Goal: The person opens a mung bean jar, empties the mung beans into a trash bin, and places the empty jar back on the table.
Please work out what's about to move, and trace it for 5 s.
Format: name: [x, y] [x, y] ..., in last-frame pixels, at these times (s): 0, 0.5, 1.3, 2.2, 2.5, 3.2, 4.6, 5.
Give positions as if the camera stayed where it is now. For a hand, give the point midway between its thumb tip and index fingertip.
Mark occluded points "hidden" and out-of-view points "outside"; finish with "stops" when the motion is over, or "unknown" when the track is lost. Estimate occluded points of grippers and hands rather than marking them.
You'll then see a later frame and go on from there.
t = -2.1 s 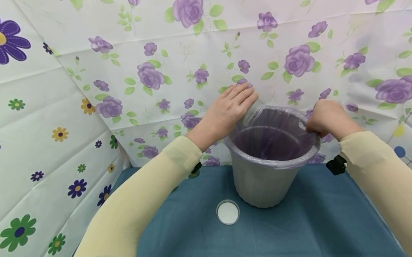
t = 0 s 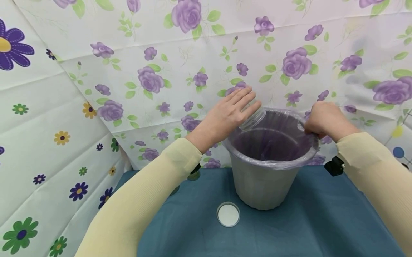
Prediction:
wide clear open jar: [250, 116] [248, 116] [248, 117] [227, 114] [209, 114] [196, 151] [213, 178] [213, 178]
left hand: [246, 108] [245, 108] [245, 108] [223, 114] [207, 114] [196, 149] [211, 175] [204, 171]

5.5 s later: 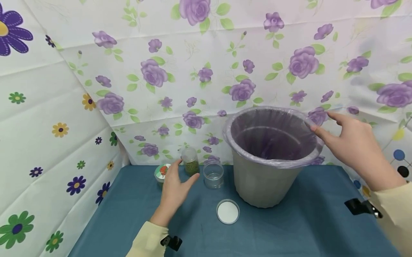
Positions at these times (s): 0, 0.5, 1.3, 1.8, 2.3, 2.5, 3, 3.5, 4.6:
mung bean jar with clear lid: [191, 161] [191, 161] [191, 161] [191, 161] [191, 161] [192, 160] [191, 160] [190, 160] [230, 199]
left hand: [188, 164] [183, 175] [186, 191] [182, 172] [186, 152] [188, 152] [189, 154] [188, 156] [230, 193]
right hand: [314, 119] [316, 154] [273, 206] [262, 210] [257, 210] [257, 211] [255, 212] [250, 212] [233, 193]

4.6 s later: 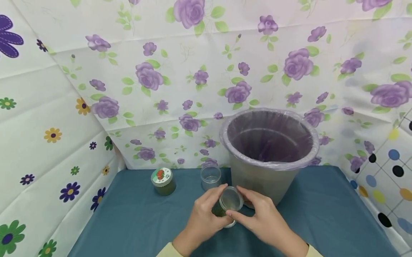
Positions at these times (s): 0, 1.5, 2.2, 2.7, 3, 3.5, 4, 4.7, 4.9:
left hand: [228, 196] [228, 200] [222, 198] [224, 201] [224, 201] [226, 203] [225, 207] [220, 202] [220, 201]

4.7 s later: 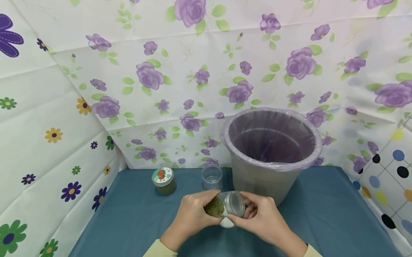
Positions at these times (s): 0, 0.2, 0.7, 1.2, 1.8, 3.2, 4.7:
left hand: [221, 202] [221, 201] [223, 205] [221, 211] [222, 201] [221, 206] [220, 207]
right hand: [230, 201] [230, 198] [230, 202] [227, 209] [227, 198] [226, 203] [226, 204]

